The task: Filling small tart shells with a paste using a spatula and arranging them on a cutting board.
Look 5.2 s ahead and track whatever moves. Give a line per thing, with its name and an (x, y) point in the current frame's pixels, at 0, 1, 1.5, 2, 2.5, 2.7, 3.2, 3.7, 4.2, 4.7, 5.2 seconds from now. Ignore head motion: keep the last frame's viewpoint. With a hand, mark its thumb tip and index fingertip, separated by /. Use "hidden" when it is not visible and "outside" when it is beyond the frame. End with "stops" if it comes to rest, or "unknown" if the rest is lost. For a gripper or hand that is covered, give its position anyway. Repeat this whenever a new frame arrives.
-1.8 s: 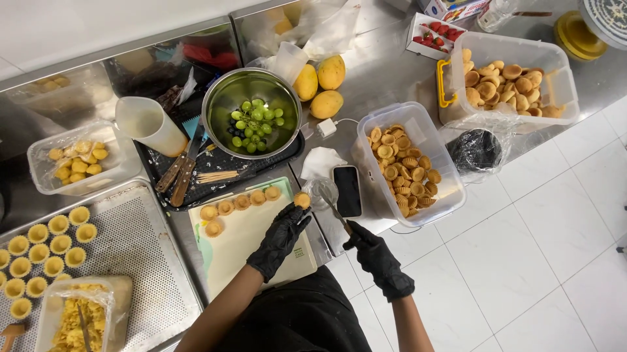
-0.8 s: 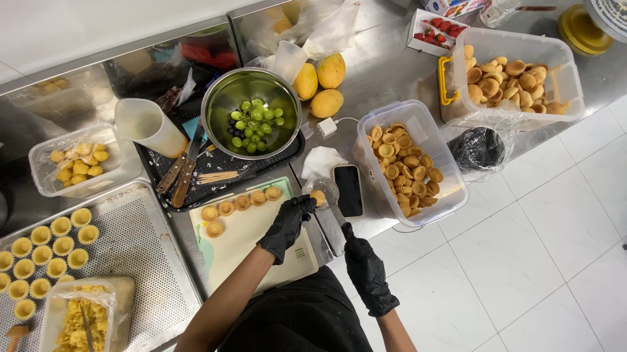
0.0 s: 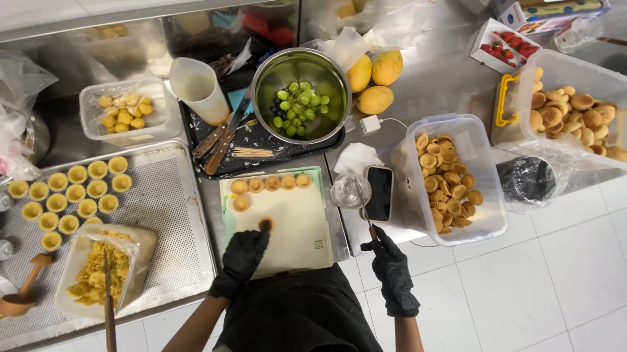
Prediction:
wooden-handled metal spatula: (368, 220) (362, 220) (368, 238) (369, 228) (371, 217) (375, 223) (370, 219) (372, 216) (366, 220) (362, 219) (362, 223)
small baked tart shell: (265, 225) (238, 218) stops
small baked tart shell: hidden hidden hidden hidden hidden (393, 171) (352, 188) (352, 192) (307, 223) (238, 232) (237, 231)
left hand: (261, 241)/(269, 229) (242, 232)/(235, 223) (447, 223)/(447, 216) (450, 193)/(451, 186) (474, 191)/(471, 188) (379, 171)/(384, 172) (345, 186)/(347, 190) (343, 191)/(348, 197) (301, 236)/(301, 223) (233, 251)/(236, 234) (246, 246)/(237, 237)
right hand: (377, 246)/(374, 229) (375, 246)/(371, 231) (377, 246)/(368, 240) (370, 251)/(366, 239) (380, 241)/(372, 228) (387, 247)/(378, 233) (376, 257)/(379, 237) (376, 252)/(378, 244) (373, 246)/(373, 228) (368, 242)/(369, 224) (370, 246)/(369, 230)

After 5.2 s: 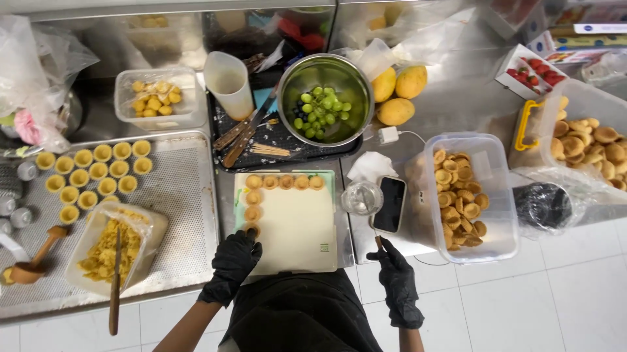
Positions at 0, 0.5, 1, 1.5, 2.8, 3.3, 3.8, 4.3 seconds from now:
wooden-handled metal spatula: (375, 233) (372, 236) (366, 240) (370, 234) (383, 225) (379, 221) stops
small baked tart shell: hidden hidden hidden (438, 184) (359, 193) (359, 235) (243, 250) (245, 246)
left hand: (258, 245)/(250, 234) (445, 203)/(456, 199) (453, 192)/(455, 188) (423, 186)/(435, 180) (352, 195)/(354, 196) (346, 249)/(351, 237) (239, 271)/(247, 250) (251, 262)/(240, 259)
right hand: (381, 256)/(381, 240) (380, 255)/(373, 243) (376, 259)/(369, 251) (375, 261)/(374, 247) (382, 258)/(384, 249) (383, 253)/(386, 238) (386, 248)/(386, 229) (386, 250)/(387, 231)

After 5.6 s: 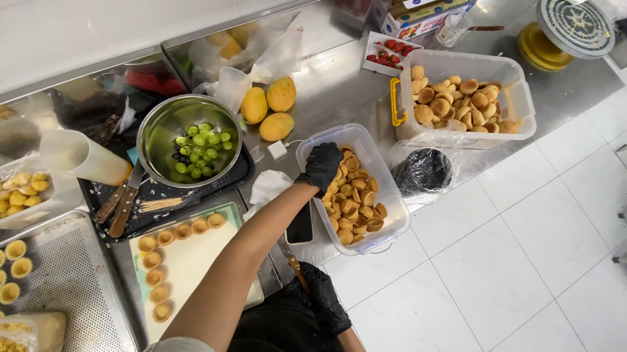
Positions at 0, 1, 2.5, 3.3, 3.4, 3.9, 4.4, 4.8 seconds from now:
wooden-handled metal spatula: (289, 254) (291, 252) (292, 248) (287, 249) (290, 250) (292, 248) (292, 243) (287, 240)
small baked tart shell: hidden (317, 168) (255, 228) (246, 220) (249, 220) (251, 221) stops
left hand: (332, 156)/(331, 153) (318, 181)/(327, 164) (255, 233)/(254, 220) (246, 223)/(247, 214) (249, 223)/(250, 213) (251, 224)/(250, 215) (255, 229)/(254, 224) (256, 227)/(253, 222)

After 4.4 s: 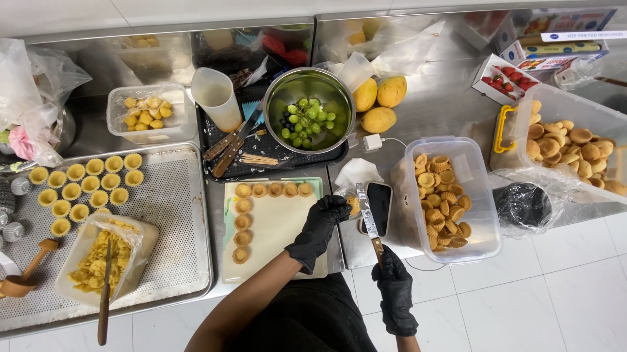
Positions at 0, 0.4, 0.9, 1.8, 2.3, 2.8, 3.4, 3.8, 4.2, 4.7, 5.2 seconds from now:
wooden-handled metal spatula: (373, 232) (372, 228) (367, 222) (367, 225) (360, 229) (356, 239) (355, 244) (357, 235) (379, 227) (370, 222) (370, 223)
small baked tart shell: (353, 205) (353, 203) (360, 204) (261, 205) stops
small baked tart shell: hidden hidden hidden hidden hidden hidden hidden hidden (372, 180) (353, 190) (351, 193)
left hand: (345, 208)/(343, 203) (345, 206)/(343, 201) (349, 211)/(346, 207) (264, 221)/(266, 211) (305, 203)/(303, 195) (424, 199)/(424, 197) (422, 197)/(423, 196) (444, 198)/(449, 186) (362, 183)/(372, 177) (340, 194)/(346, 191) (341, 197)/(344, 196)
right hand: (386, 257)/(379, 248) (384, 256)/(378, 247) (375, 248)/(370, 241) (380, 248)/(372, 243) (371, 250)/(360, 244) (357, 258)/(352, 250) (357, 259)/(353, 252) (359, 259)/(352, 252) (385, 250)/(370, 242) (377, 247)/(369, 244) (375, 250)/(374, 243)

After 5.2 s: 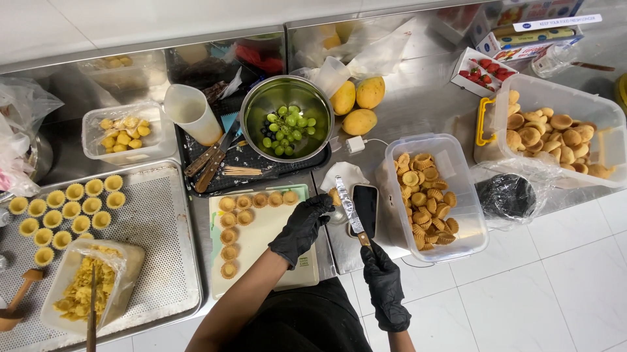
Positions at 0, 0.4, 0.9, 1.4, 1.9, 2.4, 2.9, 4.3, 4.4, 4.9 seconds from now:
wooden-handled metal spatula: (357, 225) (360, 223) (361, 223) (355, 226) (353, 227) (349, 234) (351, 242) (348, 223) (349, 224) (369, 223)
small baked tart shell: (335, 197) (340, 199) (343, 232) (248, 229) stops
small baked tart shell: hidden hidden hidden hidden hidden hidden hidden (326, 188) (326, 191) (338, 200)
left hand: (326, 201)/(329, 200) (331, 205)/(334, 203) (329, 248)/(346, 240) (251, 246)/(254, 228) (248, 243)/(245, 234) (342, 214)/(348, 195) (412, 197)/(427, 185) (317, 194)/(319, 183) (317, 196)/(320, 185) (327, 206)/(331, 195)
right hand: (364, 252)/(363, 245) (364, 250)/(363, 240) (372, 247)/(367, 253) (368, 248)/(355, 244) (365, 247)/(352, 244) (359, 253)/(344, 248) (359, 265)/(353, 257) (359, 250)/(351, 245) (360, 251)/(354, 246) (379, 252)/(373, 248)

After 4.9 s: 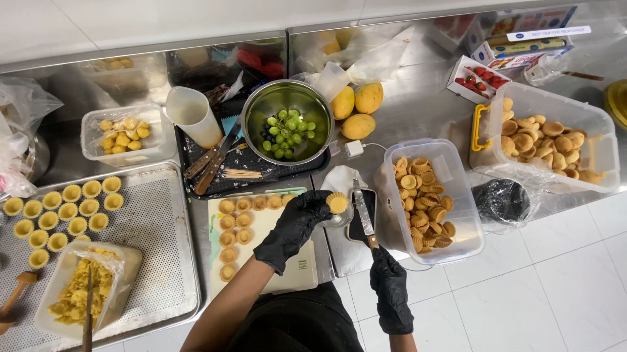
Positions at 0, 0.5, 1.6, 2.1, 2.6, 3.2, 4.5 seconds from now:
wooden-handled metal spatula: (367, 227) (357, 226) (344, 239) (346, 248) (351, 244) hidden (353, 224)
small baked tart shell: (337, 203) (278, 246) (247, 250) stops
left hand: (326, 210)/(330, 199) (273, 264)/(279, 251) (338, 237)/(341, 220) (404, 231)/(410, 230) (405, 237)/(425, 227) (414, 230)/(414, 224) (323, 200)/(326, 189)
right hand: (377, 256)/(370, 252) (367, 251)/(362, 245) (352, 258)/(346, 253) (354, 262)/(346, 257) (358, 261)/(350, 254) (352, 268)/(348, 256) (366, 250)/(361, 245)

